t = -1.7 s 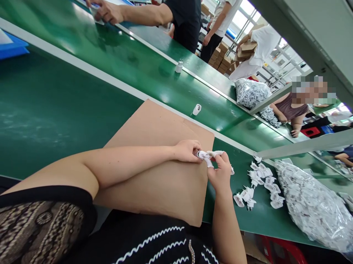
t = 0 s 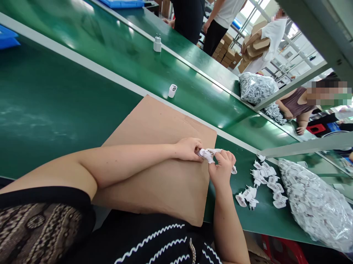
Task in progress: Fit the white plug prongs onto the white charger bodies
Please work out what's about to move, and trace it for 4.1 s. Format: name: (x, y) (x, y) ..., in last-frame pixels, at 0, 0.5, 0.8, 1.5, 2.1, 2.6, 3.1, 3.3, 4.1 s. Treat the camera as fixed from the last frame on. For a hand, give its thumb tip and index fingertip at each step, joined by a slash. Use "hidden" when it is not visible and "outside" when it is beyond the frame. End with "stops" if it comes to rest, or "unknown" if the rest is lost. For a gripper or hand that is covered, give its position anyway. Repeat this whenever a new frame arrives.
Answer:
white charger body: (201, 153) (201, 154) (201, 152) (208, 86) hidden hidden hidden hidden hidden
white plug prong cap: (206, 154) (206, 156) (206, 154) (213, 78) hidden hidden hidden hidden hidden
white charger body: (173, 90) (173, 90) (173, 90) (173, 90) (144, 62) (233, 180) (216, 162) (209, 157) (206, 157)
white plug prong cap: (234, 169) (234, 169) (234, 169) (230, 162) (225, 157) (230, 164) (224, 160) (213, 159) (211, 159)
left hand: (204, 161)/(200, 158) (204, 162)/(202, 158) (204, 160)/(200, 157) (187, 97)/(186, 89) (144, 72)/(140, 65) (205, 161)/(205, 154) (205, 162)/(205, 156) (206, 160)/(203, 157) (205, 161)/(203, 159)
right hand: (213, 160)/(210, 161) (212, 159)/(210, 161) (211, 160)/(209, 161) (230, 164)/(230, 159) (219, 151)/(216, 156) (221, 156)/(222, 151) (216, 153)/(217, 150) (210, 156)/(207, 150) (213, 160)/(207, 158)

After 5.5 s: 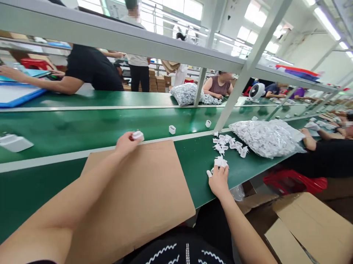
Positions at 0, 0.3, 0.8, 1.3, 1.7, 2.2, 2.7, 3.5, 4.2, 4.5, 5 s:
white charger body: (137, 136) (128, 132) outside stops
white plug prong cap: (140, 134) (128, 128) outside stops
white charger body: (172, 130) (172, 130) (160, 131) (158, 156) (159, 163) (154, 163) (152, 163) (151, 163) (148, 164) (149, 163) (118, 131)
white plug prong cap: (210, 174) (213, 158) (181, 148) (175, 153) (175, 153) (160, 162) (159, 162) (154, 162) (152, 163) (137, 147) (117, 127)
left hand: (142, 140)/(138, 136) (133, 135)/(125, 131) (165, 135)/(162, 126) (170, 159)/(163, 155) (173, 168)/(169, 162) (169, 167)/(167, 167) (168, 167)/(165, 168) (167, 168)/(164, 168) (167, 167)/(161, 168) (167, 165)/(164, 165) (128, 134)/(121, 130)
right hand: (211, 171)/(215, 162) (215, 159)/(212, 154) (177, 150)/(177, 147) (176, 154)/(176, 151) (177, 154)/(175, 150) (168, 162)/(164, 160) (172, 161)/(168, 161) stops

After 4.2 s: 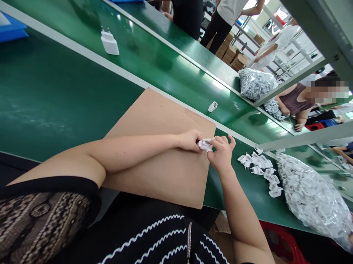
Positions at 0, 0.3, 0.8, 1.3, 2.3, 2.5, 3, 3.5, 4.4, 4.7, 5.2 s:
white charger body: (201, 144) (208, 148) (200, 87) (155, 26) stops
white plug prong cap: (205, 146) (205, 125) (206, 81) (148, 9) stops
white charger body: (213, 106) (213, 106) (213, 106) (212, 97) (215, 144) (211, 142) (215, 144) (238, 160) (214, 89) stops
white plug prong cap: hidden hidden (256, 162) (261, 159) (236, 142) (224, 139) (229, 145) (239, 159) (218, 81) stops
left hand: (201, 152)/(196, 148) (204, 150)/(199, 147) (185, 93)/(181, 85) (200, 101)/(197, 97) (206, 153)/(203, 148) (206, 152)/(203, 149) (205, 153)/(203, 150) (207, 153)/(208, 147) (207, 131)/(209, 122) (209, 145)/(215, 137) (210, 147)/(217, 146)

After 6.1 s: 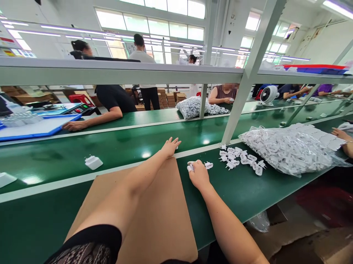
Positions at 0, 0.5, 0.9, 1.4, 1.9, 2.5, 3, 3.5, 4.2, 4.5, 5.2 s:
white charger body: (175, 152) (163, 165) (141, 190) (121, 191) (112, 196) (151, 163) (137, 152) (69, 171) stops
white plug prong cap: (191, 168) (183, 170) (164, 176) (138, 188) (134, 190) (152, 157) (136, 148) (62, 167) stops
left hand: (174, 152)/(180, 144) (168, 166)/(168, 165) (171, 189)/(169, 186) (172, 187)/(170, 187) (172, 188)/(171, 188) (161, 162)/(159, 160) (150, 153)/(142, 147) (175, 181)/(177, 172) (174, 183)/(177, 177) (174, 183)/(177, 173) (177, 188)/(185, 182)
right hand: (190, 169)/(188, 165) (181, 167)/(180, 164) (176, 175)/(176, 168) (176, 184)/(165, 179) (178, 184)/(169, 183) (180, 169)/(181, 162) (179, 172)/(177, 168) (181, 173)/(177, 166) (181, 174)/(176, 164) (177, 176)/(176, 165) (179, 183)/(176, 164)

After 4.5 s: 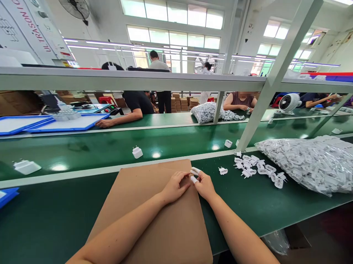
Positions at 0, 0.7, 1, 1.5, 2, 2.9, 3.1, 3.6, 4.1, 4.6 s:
left hand: (189, 184)/(192, 175) (192, 190)/(200, 185) (191, 192)/(194, 179) (192, 191)/(194, 183) (191, 189)/(194, 184) (190, 188)/(193, 184) (190, 187)/(193, 185) (191, 186)/(193, 184) (191, 185)/(193, 184) (179, 165)/(174, 156)
right hand: (192, 178)/(191, 168) (194, 186)/(191, 167) (189, 182)/(193, 166) (268, 171)/(266, 165) (303, 168)/(303, 165) (280, 168)/(295, 170) (279, 166)/(290, 166) (287, 167)/(289, 165) unknown

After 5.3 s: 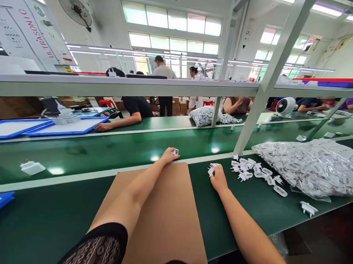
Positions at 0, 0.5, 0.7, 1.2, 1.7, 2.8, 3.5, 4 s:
white plug prong cap: (211, 170) (209, 171) (210, 173) (206, 175) (207, 174) (210, 173) (200, 178) (191, 181)
white charger body: (183, 169) (180, 176) (178, 175) (171, 175) stops
white charger body: (175, 152) (199, 178) (198, 183) (190, 200) (180, 188) (178, 186) (180, 185) (176, 185)
left hand: (181, 156)/(178, 151) (187, 178)/(184, 172) (186, 180)/(182, 172) (198, 200)/(189, 189) (191, 199)/(193, 185) (192, 193)/(188, 188) stops
right hand: (211, 171)/(210, 165) (209, 170)/(206, 166) (208, 172)/(206, 169) (203, 172)/(204, 170) (204, 175)/(205, 170) (207, 171)/(209, 168) (199, 177)/(198, 173) (188, 180)/(188, 176)

